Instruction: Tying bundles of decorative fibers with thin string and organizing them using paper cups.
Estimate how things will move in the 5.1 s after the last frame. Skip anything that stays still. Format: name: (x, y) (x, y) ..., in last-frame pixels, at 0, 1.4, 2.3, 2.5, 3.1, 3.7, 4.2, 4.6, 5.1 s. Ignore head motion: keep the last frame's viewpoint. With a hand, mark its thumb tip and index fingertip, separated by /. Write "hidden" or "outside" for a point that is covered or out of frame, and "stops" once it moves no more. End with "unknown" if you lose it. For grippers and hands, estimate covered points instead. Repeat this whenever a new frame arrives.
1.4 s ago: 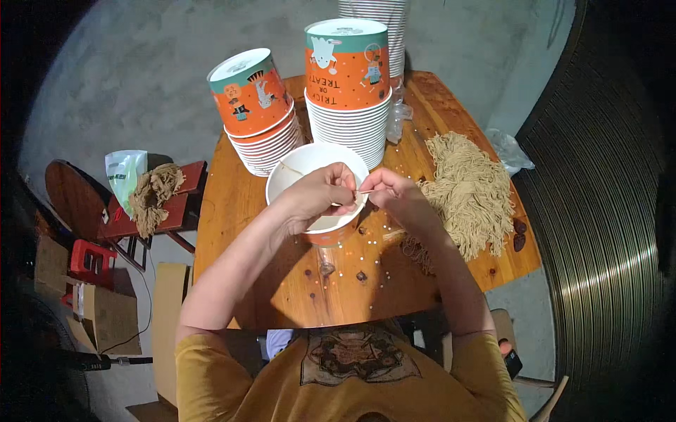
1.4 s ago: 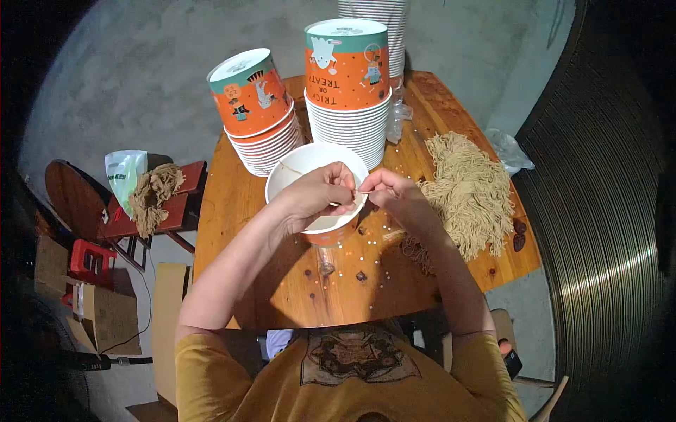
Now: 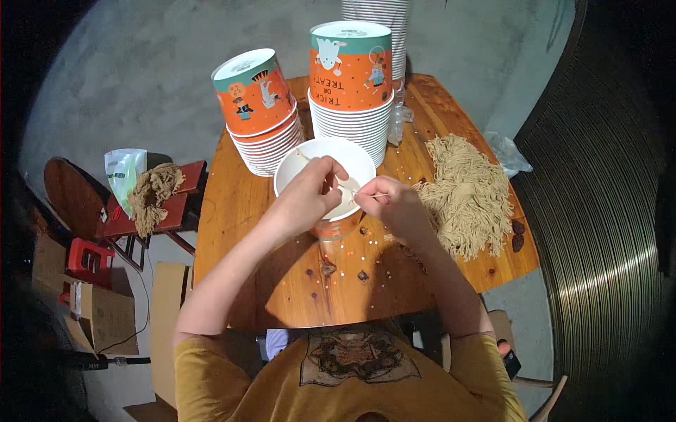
left hand: (338, 196)/(344, 180) (346, 193)/(344, 198) (348, 199)/(347, 183) (349, 200)/(348, 177) (347, 202)/(347, 187) (347, 199)/(343, 198) (346, 195)/(344, 194) (350, 198)/(346, 188) (348, 196)/(344, 199)

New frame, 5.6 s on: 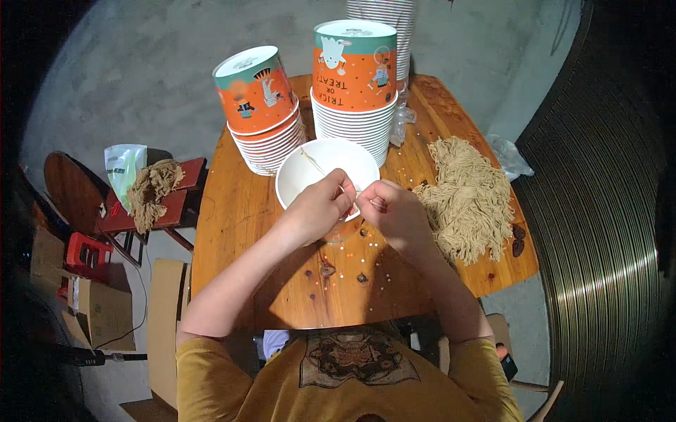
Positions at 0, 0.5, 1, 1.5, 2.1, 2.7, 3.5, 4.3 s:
left hand: (350, 194)/(345, 196) (353, 191)/(348, 196) (356, 194)/(352, 193) (357, 206)/(354, 195) (353, 203)/(349, 201) (351, 198)/(345, 195) (355, 201)/(351, 180) (356, 202)/(352, 190)

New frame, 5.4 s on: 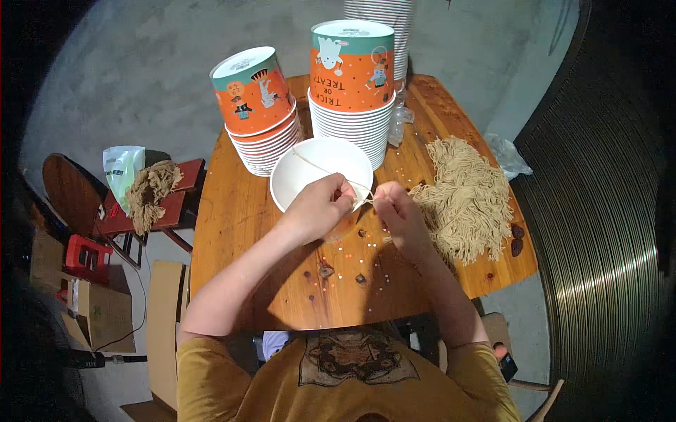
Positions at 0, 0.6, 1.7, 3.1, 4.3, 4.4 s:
thin beige string: (357, 187) (354, 186) (320, 175) (329, 178) (341, 195) (342, 198)
left hand: (349, 198)/(344, 201) (349, 203)/(344, 201) (343, 211)/(344, 207) (347, 218)/(342, 218) (337, 242)/(348, 231) (339, 243)/(346, 234)
right hand: (376, 201)/(376, 204) (367, 212)/(373, 202) (346, 195)/(344, 191) (354, 185)/(348, 182) (342, 175)/(335, 174) (338, 183)/(333, 182)

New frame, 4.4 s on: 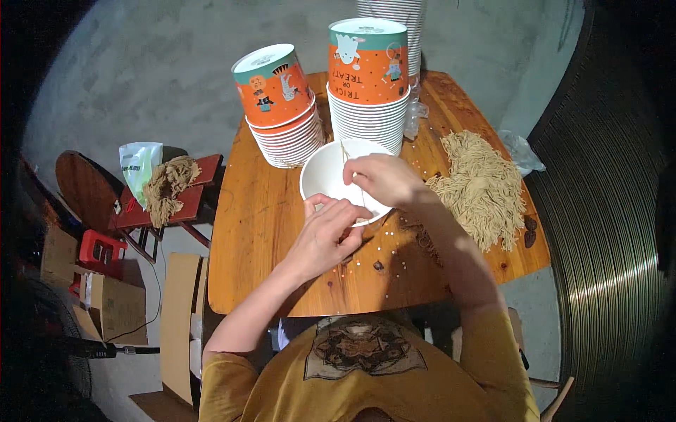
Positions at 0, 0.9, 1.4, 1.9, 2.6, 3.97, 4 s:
orange Halloween paper bucket: (345, 184) (348, 184) (325, 223) (282, 218) (266, 45) (269, 80) (269, 80)
orange Halloween paper bucket: (368, 62) (368, 62) (368, 62) (368, 62) (368, 62) (364, 42) (363, 40)
left hand: (357, 229)/(365, 220) (354, 225)/(356, 216) (302, 179)/(307, 174) (251, 155)/(256, 146) (219, 35)/(242, 44) (359, 122)/(348, 94) (358, 120)/(347, 93)
right hand: (356, 173)/(351, 172) (351, 168)/(346, 166) (366, 166)/(351, 177) (350, 147)/(342, 156) (300, 26)/(301, 35) (360, 17)/(365, 12) (359, 13)/(365, 9)

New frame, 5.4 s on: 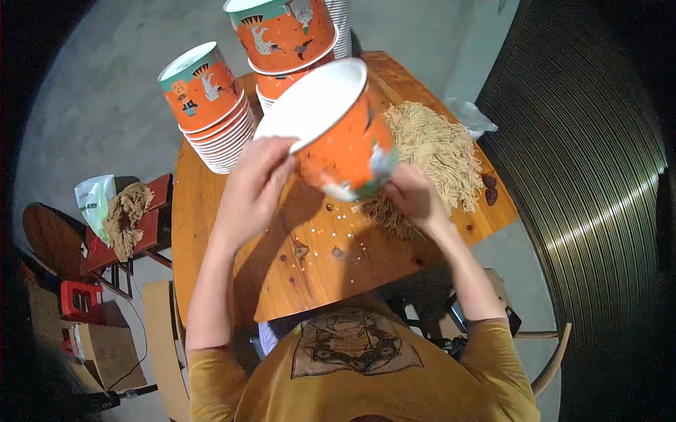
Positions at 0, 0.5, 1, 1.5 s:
orange Halloween paper bucket: (330, 129) (282, 168) stops
left hand: (287, 163)/(292, 144) (277, 212)/(288, 195) (285, 208)/(291, 189) (324, 224)/(327, 212)
right hand: (390, 181)/(396, 179) (375, 198)/(379, 190) (380, 197)/(382, 191) (373, 198)/(373, 194)

